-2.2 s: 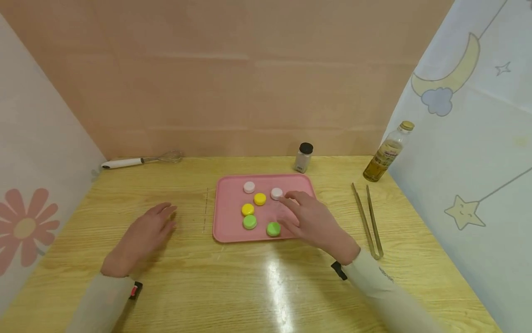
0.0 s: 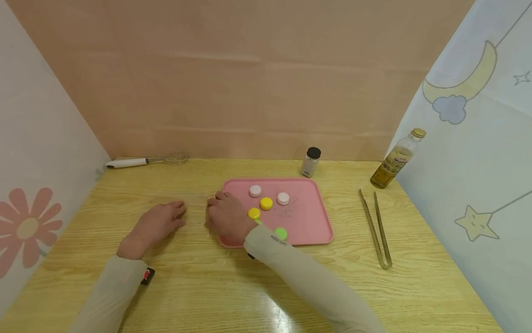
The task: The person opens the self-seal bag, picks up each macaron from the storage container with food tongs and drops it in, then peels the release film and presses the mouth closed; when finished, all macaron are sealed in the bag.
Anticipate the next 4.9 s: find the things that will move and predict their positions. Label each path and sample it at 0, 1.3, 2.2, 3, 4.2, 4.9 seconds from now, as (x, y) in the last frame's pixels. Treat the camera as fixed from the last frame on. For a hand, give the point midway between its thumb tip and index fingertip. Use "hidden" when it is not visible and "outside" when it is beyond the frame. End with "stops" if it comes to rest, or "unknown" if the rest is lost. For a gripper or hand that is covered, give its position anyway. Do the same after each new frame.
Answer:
left hand: (186, 216) (178, 211) stops
right hand: (210, 223) (210, 224) (219, 218) (268, 231) (366, 256) (400, 260)

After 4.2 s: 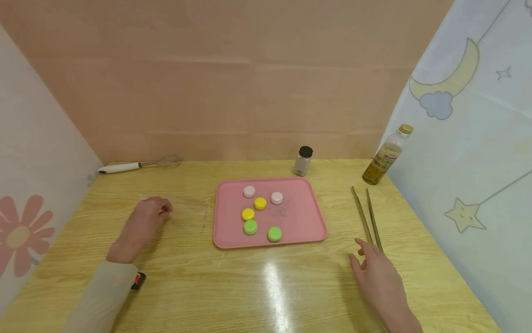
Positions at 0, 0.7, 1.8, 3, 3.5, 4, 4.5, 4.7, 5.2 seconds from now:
metal food tongs: (368, 224) (368, 224) (369, 223) (372, 221) (378, 218) (371, 214) (361, 210) (354, 212) (340, 223)
right hand: (358, 251) (392, 254) (380, 231) (384, 231) (390, 229) (386, 224) (376, 225) (370, 228) (360, 238)

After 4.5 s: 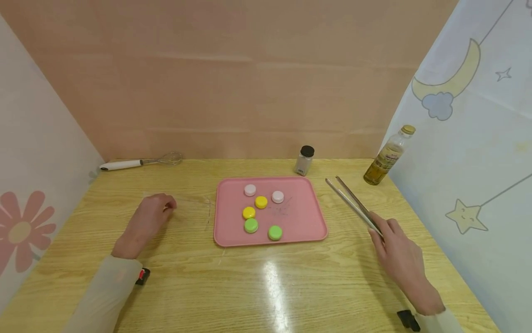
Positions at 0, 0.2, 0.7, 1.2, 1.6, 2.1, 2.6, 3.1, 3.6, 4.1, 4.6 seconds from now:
metal food tongs: (362, 210) (355, 212) (341, 223) (334, 239) (331, 243) (322, 242) (315, 239) (315, 239) (315, 237) (310, 233) (294, 228)
green macaron: (275, 233) (275, 233) (275, 233) (275, 233) (275, 233) (275, 233) (275, 231) (275, 231) (274, 228) (270, 224) (255, 219)
right hand: (376, 225) (371, 228) (360, 238) (357, 253) (354, 255) (347, 253) (338, 249) (336, 249) (338, 248) (334, 245) (320, 238)

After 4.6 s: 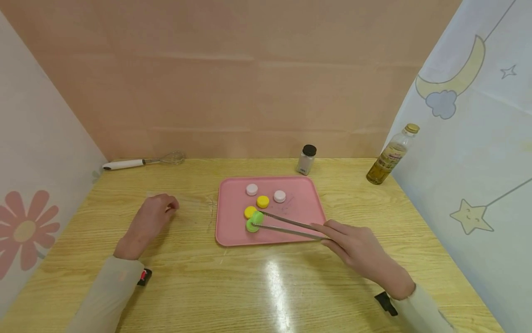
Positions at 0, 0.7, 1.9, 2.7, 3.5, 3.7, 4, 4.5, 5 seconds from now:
metal food tongs: (296, 228) (260, 218) (237, 217) (223, 214) (217, 210) (215, 210) (212, 209) stops
green macaron: (257, 218) (222, 212) (200, 214) (186, 213) (181, 210) (179, 210) (178, 210) stops
right hand: (321, 238) (278, 226) (251, 223) (235, 218) (226, 214) (225, 214) (221, 213) stops

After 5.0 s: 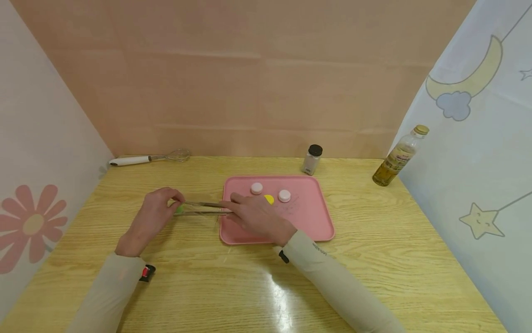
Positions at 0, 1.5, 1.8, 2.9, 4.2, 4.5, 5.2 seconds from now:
metal food tongs: (215, 208) (238, 211) (249, 214) (295, 235) (294, 236) (294, 236) (285, 230)
green macaron: (257, 225) (257, 225) (257, 225) (257, 225) (257, 223) (256, 223) (246, 215)
right hand: (224, 212) (253, 218) (267, 221) (317, 246) (316, 249) (316, 249) (305, 241)

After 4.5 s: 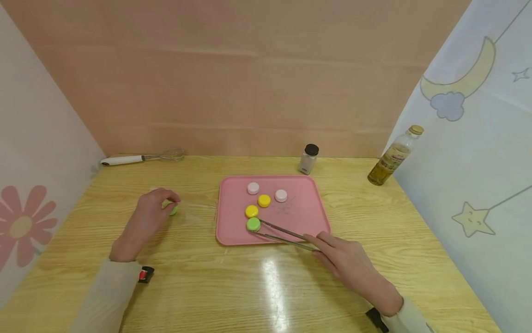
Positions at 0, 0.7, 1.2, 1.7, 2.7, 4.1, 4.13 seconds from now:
metal food tongs: (292, 237) (283, 231) (259, 218) (243, 215) (219, 218) (210, 219) (210, 219)
green macaron: (254, 224) (243, 216) (220, 207) (204, 207) (179, 213) (170, 221) (170, 221)
right hand: (313, 250) (303, 241) (278, 228) (258, 223) (235, 223) (224, 224) (224, 224)

